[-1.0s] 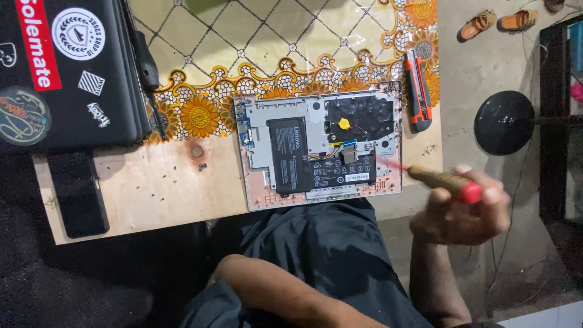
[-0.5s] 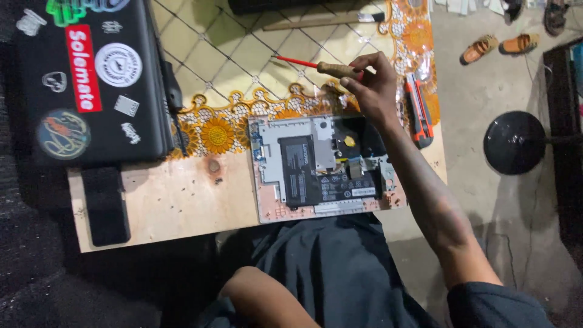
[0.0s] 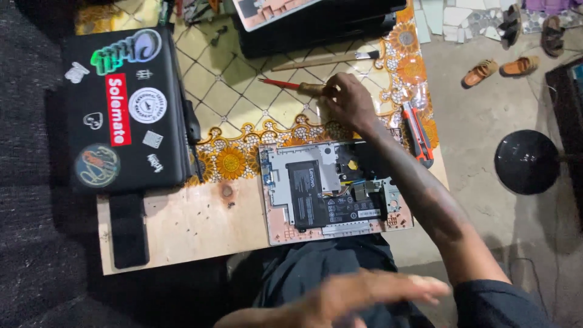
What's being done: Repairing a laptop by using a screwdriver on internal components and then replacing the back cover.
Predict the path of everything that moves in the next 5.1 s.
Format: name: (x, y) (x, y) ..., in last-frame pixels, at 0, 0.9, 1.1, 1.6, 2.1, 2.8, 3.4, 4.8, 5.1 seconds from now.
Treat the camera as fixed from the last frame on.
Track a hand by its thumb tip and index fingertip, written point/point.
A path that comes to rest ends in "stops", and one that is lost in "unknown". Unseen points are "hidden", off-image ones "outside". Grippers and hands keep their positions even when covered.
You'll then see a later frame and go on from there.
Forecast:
gray laptop back cover: (278, 9) outside outside outside (316, 153) (333, 180) (334, 207) (334, 192) (335, 190)
left hand: outside/(428, 288) (304, 264)/(313, 250) (311, 265)/(319, 250) (302, 239)/(313, 230) (248, 215)/(238, 188) (267, 221)/(256, 185) (277, 220)/(256, 201) (281, 209)/(257, 191) (281, 207)/(258, 189)
right hand: (323, 97)/(329, 89) (302, 21)/outside outside outside (389, 181)/(390, 171) (444, 194)/(445, 159) (394, 222)/(411, 205) (400, 207)/(413, 195) (402, 208)/(415, 196)

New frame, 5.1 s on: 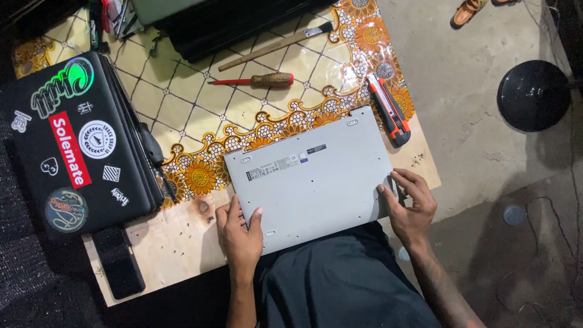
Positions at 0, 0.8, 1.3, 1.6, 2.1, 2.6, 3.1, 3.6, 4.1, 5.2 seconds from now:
left hand: (259, 209)/(233, 195) (261, 216)/(235, 199) (263, 215)/(236, 197) (263, 214)/(236, 196) (263, 214)/(233, 195) (265, 210)/(232, 192) (266, 210)/(234, 191) (262, 189)/(227, 174) (262, 188)/(228, 173) (227, 181)/(225, 175)
right hand: (381, 187)/(392, 173) (380, 186)/(390, 173) (381, 186)/(389, 174) (380, 186)/(388, 174) (375, 187)/(380, 170) (349, 139)/(353, 117) (349, 132)/(350, 117) (324, 145)/(317, 124) (295, 131)/(310, 133) (303, 138)/(321, 139)

